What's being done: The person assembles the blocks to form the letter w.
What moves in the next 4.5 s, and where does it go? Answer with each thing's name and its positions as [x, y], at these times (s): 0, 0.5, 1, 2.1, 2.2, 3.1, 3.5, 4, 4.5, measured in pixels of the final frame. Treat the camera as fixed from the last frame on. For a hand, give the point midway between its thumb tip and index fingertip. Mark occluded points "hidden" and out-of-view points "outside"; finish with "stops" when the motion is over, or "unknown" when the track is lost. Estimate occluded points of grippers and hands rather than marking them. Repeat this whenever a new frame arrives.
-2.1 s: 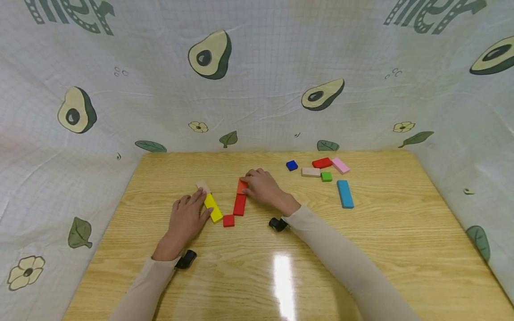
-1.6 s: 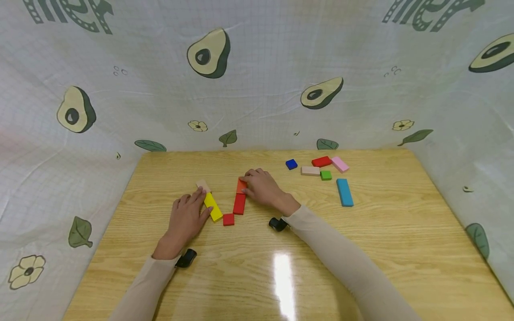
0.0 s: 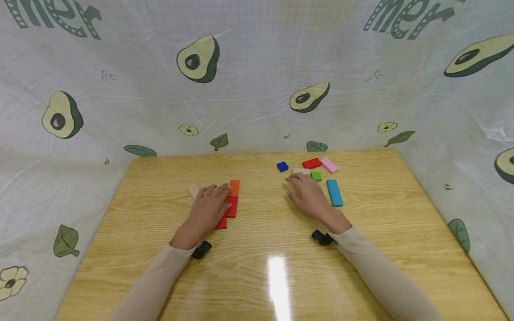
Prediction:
small dark blue square block: [283, 166] [283, 166] [281, 167] [277, 170] [275, 171] [249, 177] [247, 178] stops
right hand: [288, 187] [289, 181] [284, 169] [278, 171] [275, 172] [249, 177] [246, 178] stops

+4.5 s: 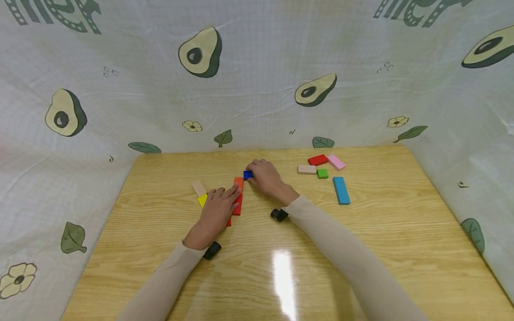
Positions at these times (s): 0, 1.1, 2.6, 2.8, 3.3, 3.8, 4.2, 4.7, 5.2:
pale beige rectangular block: [307, 169] hidden [303, 171] [303, 172] [303, 174] [287, 180] [273, 183] [263, 185] [260, 186]
right hand: [247, 175] [293, 172] [306, 172] [305, 172] [303, 174] [287, 180] [271, 184] [261, 187] [258, 187]

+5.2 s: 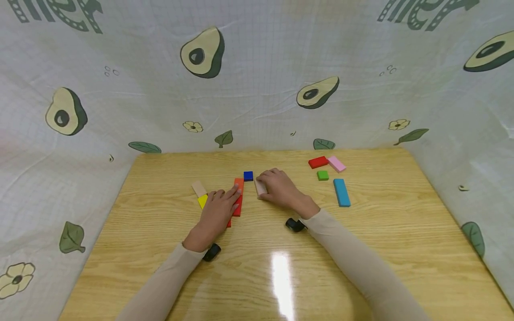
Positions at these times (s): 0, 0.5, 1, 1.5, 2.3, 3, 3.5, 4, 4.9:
red rectangular block: [318, 162] [318, 162] [318, 162] [318, 162] [318, 162] [317, 163] [311, 168] [299, 172] [275, 198]
right hand: [258, 189] [256, 189] [264, 186] [294, 182] [327, 167] [323, 167] [311, 169] [300, 174] [274, 200]

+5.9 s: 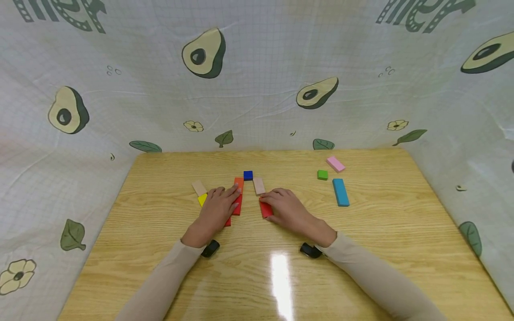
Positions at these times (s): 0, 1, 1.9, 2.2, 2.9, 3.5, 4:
left hand: [239, 200] [240, 201] [240, 201] [241, 201] [253, 199] [267, 200] [267, 200]
right hand: [264, 212] [262, 210] [267, 209] [276, 207] [307, 194] [326, 183] [327, 178]

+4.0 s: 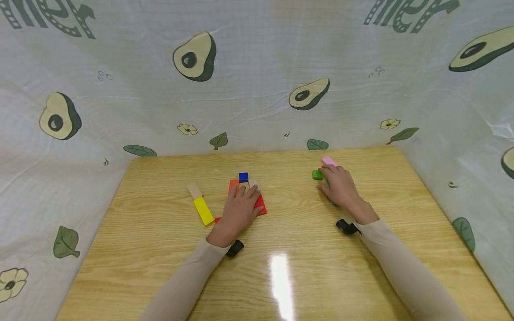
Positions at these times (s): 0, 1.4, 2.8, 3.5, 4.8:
small green square block: [317, 175] [294, 195] [272, 216] stops
right hand: [321, 178] [296, 198] [273, 219] [291, 206] [335, 194]

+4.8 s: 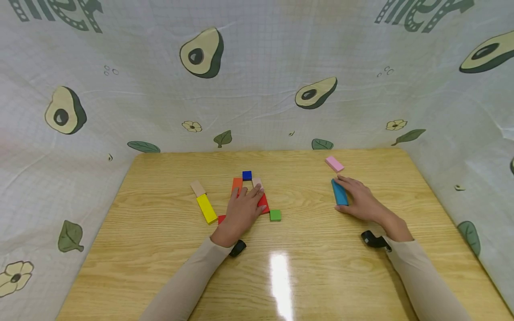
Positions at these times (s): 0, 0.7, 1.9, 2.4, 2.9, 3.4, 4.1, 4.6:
long light blue block: [340, 193] [337, 195] [301, 203] [296, 201] [293, 199] [291, 198] [287, 199] [286, 199]
right hand: [339, 194] [338, 197] [301, 206] [296, 203] [293, 201] [291, 199] [286, 200] [285, 201]

